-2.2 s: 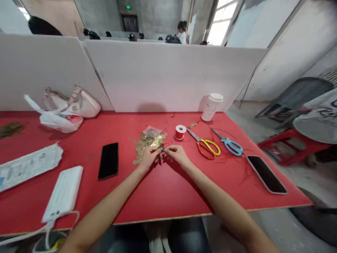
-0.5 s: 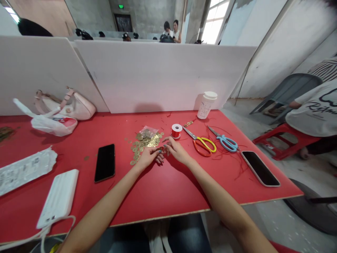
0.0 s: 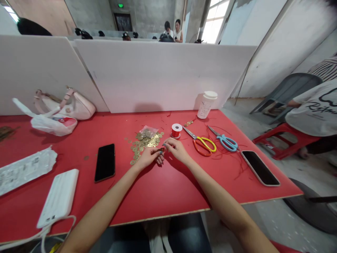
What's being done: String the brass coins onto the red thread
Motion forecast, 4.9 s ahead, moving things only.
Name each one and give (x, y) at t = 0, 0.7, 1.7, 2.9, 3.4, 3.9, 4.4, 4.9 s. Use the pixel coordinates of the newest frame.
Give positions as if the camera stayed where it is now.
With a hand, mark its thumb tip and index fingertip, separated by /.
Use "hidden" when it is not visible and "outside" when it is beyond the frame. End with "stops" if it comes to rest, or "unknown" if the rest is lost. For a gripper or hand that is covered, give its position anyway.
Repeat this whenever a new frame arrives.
left hand: (165, 153)/(163, 157) (163, 149)/(162, 153) (160, 149)/(157, 153) (160, 150)/(157, 152) (159, 149)/(157, 153) (160, 150)/(158, 153) (161, 150)/(158, 154) (159, 147)/(158, 152)

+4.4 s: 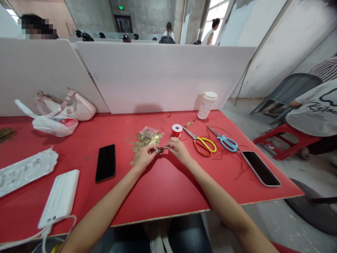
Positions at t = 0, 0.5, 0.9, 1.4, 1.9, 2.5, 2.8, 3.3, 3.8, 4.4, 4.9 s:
left hand: (162, 151)/(159, 154) (159, 148)/(158, 152) (164, 150)/(160, 150) (163, 150)/(160, 151) (155, 148)/(155, 149) (163, 153)/(163, 156) stops
right hand: (164, 147)/(163, 149) (166, 145)/(165, 147) (163, 148)/(162, 151) (166, 146)/(164, 148) (173, 137)/(173, 138) (163, 149)/(162, 151) (165, 146)/(164, 148) (164, 147)/(159, 146) (166, 146)/(160, 141) (165, 148)/(162, 147) (166, 146)/(164, 142)

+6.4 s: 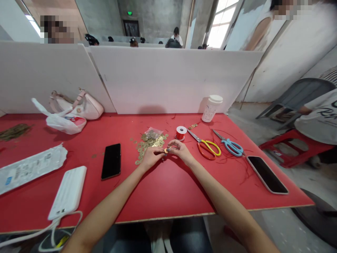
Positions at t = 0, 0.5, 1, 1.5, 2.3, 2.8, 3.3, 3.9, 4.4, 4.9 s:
red thread: (165, 153) (164, 153) (164, 152) (167, 146) (166, 150) stops
brass coin: hidden hidden hidden (162, 148) (164, 153) stops
left hand: (166, 154)/(167, 156) (168, 153)/(166, 156) (168, 153)/(167, 154) (164, 148)/(163, 149) (167, 152)/(165, 153) (167, 152)/(165, 153) (166, 153)/(166, 153) (167, 153)/(165, 147) (167, 154)/(165, 145) (167, 154)/(164, 148)
right hand: (167, 150)/(169, 145) (167, 150)/(166, 149) (167, 149)/(167, 150) (177, 138)/(178, 140) (170, 152)/(166, 150) (169, 150)/(167, 150) (169, 151)/(168, 151) (167, 152)/(163, 149) (168, 152)/(163, 152) (170, 152)/(169, 151)

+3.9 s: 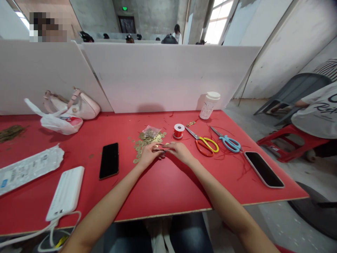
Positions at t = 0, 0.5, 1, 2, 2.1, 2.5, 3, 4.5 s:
right hand: (165, 150)/(161, 147) (166, 151)/(161, 150) (168, 150)/(167, 149) (169, 150)/(166, 150) (169, 150)/(168, 152) (167, 151)/(174, 152) stops

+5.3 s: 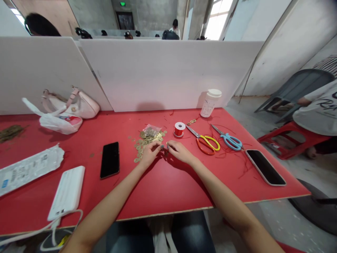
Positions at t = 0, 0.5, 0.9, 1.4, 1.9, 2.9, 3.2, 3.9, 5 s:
red thread: (164, 147) (164, 147) (164, 147) (164, 147) (164, 147) (165, 144) (166, 142) (164, 142) (167, 140)
left hand: (164, 145)/(163, 149) (164, 145)/(163, 149) (164, 145)/(162, 149) (164, 145)/(162, 149) (165, 146)/(162, 150) (165, 146)/(163, 150) (165, 145)/(162, 149) (165, 146)/(163, 150) (166, 150)/(161, 140)
right hand: (168, 147)/(171, 152) (168, 148)/(170, 152) (168, 148)/(169, 151) (167, 148)/(166, 150) (167, 146)/(167, 147) (170, 141)/(167, 140) (170, 143)/(166, 135) (165, 151)/(162, 134) (168, 146)/(166, 129)

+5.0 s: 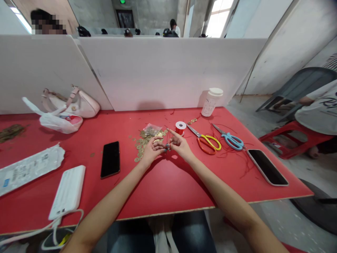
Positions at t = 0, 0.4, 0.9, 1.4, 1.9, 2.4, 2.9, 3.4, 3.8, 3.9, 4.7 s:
red thread: (168, 139) (168, 141) (167, 142) (168, 143) (169, 143) (169, 142) (169, 143) (169, 143) (168, 146) (168, 145) (171, 151)
left hand: (167, 149)/(161, 139) (166, 148)/(160, 138) (167, 149)/(162, 137) (166, 148)/(162, 139) (167, 150)/(163, 140) (168, 151)/(164, 140) (168, 152)/(164, 139) (168, 153)/(165, 141) (167, 152)/(166, 146) (167, 152)/(166, 150) (167, 152)/(167, 151)
right hand: (168, 145)/(167, 129) (168, 143)/(167, 129) (168, 145)/(167, 135) (173, 142)/(170, 127) (169, 145)/(170, 123) (170, 147)/(167, 127) (169, 148)/(168, 126) (168, 148)/(168, 127) (169, 143)/(166, 130) (173, 137)/(169, 137) (172, 138)/(169, 139)

